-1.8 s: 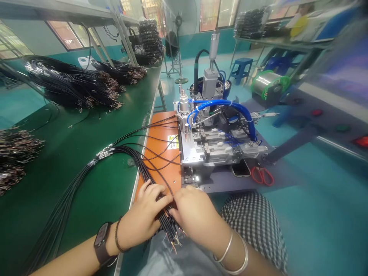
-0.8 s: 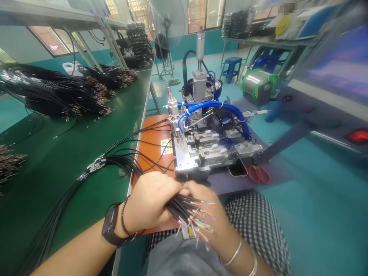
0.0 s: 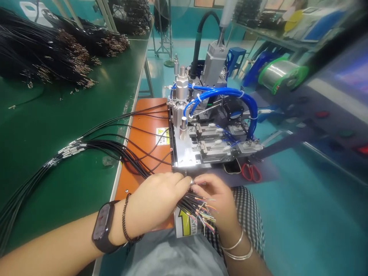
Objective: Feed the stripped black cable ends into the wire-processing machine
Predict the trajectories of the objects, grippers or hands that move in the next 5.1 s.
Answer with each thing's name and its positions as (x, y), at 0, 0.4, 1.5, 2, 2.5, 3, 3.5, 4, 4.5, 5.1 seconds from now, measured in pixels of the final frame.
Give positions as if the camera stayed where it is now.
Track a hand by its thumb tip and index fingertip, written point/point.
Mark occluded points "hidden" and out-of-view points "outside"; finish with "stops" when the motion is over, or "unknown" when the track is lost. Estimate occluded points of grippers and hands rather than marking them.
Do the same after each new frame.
left hand: (179, 193)/(189, 187) (179, 186)/(176, 191) (177, 192)/(177, 196) (176, 194)/(179, 193) (176, 191)/(189, 183) stops
right hand: (194, 186)/(194, 184) (198, 185)/(195, 175) (193, 185)/(187, 185) (192, 184)/(188, 184) (196, 183)/(195, 187) (196, 183)/(197, 186) (196, 179)/(194, 179) (196, 178)/(196, 183) (196, 179)/(196, 182) (197, 179)/(196, 185)

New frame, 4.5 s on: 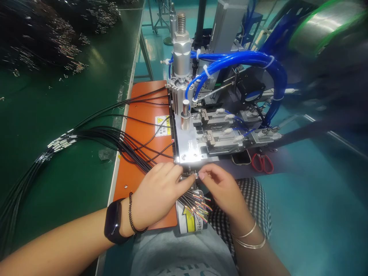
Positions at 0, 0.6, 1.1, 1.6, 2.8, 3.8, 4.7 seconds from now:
bundle of black cables with stripped ends: (116, 138) (117, 138) (118, 138) (118, 138) (114, 142) (110, 144) (103, 143)
left hand: (181, 182)/(194, 176) (179, 182)/(194, 176) (178, 183)/(195, 175) (178, 183)/(195, 176) (181, 186)/(187, 180) (172, 194)/(180, 183) (171, 191)/(176, 192)
right hand: (201, 173)/(200, 177) (201, 174)/(201, 180) (201, 175)/(200, 178) (201, 174)/(199, 176) (200, 175)/(198, 177) (201, 178)/(198, 178) (200, 212)/(186, 211)

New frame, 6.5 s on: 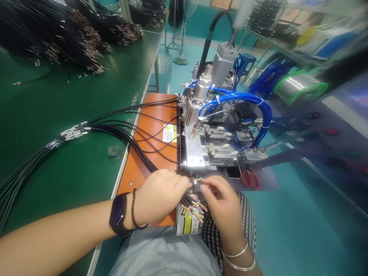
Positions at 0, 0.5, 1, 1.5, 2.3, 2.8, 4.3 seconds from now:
bundle of black cables with stripped ends: (124, 136) (125, 136) (125, 135) (127, 136) (130, 136) (132, 136) (124, 134)
left hand: (186, 189)/(184, 189) (182, 191)/(184, 192) (183, 192)/(188, 187) (180, 188)/(191, 182) (183, 188)/(195, 182) (181, 186)/(196, 181) (177, 190)/(179, 191)
right hand: (201, 187)/(199, 187) (197, 186)/(190, 187) (196, 183)/(193, 184) (197, 182)/(198, 186) (199, 181)/(200, 185) (201, 178)/(200, 183) (198, 177)/(197, 183)

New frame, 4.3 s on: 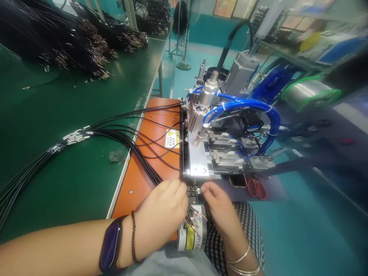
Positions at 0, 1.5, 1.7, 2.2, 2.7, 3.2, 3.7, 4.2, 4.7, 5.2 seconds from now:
bundle of black cables with stripped ends: (126, 140) (125, 134) (127, 135) (128, 136) (126, 135) (131, 141) stops
left hand: (179, 201)/(182, 201) (171, 190)/(183, 192) (174, 197)/(187, 197) (183, 197)/(187, 203) (178, 193)/(186, 202) (183, 200)/(188, 202) (184, 196)/(194, 192) (185, 195)/(195, 192) (185, 195)/(199, 190) (186, 197)/(195, 192)
right hand: (201, 187)/(201, 193) (201, 193)/(195, 194) (205, 194)/(204, 198) (209, 197)/(205, 196) (202, 198)/(198, 197) (199, 195)/(195, 200) (202, 192)/(201, 199) (203, 193)/(204, 197) (205, 188)/(202, 190) (204, 188)/(200, 184)

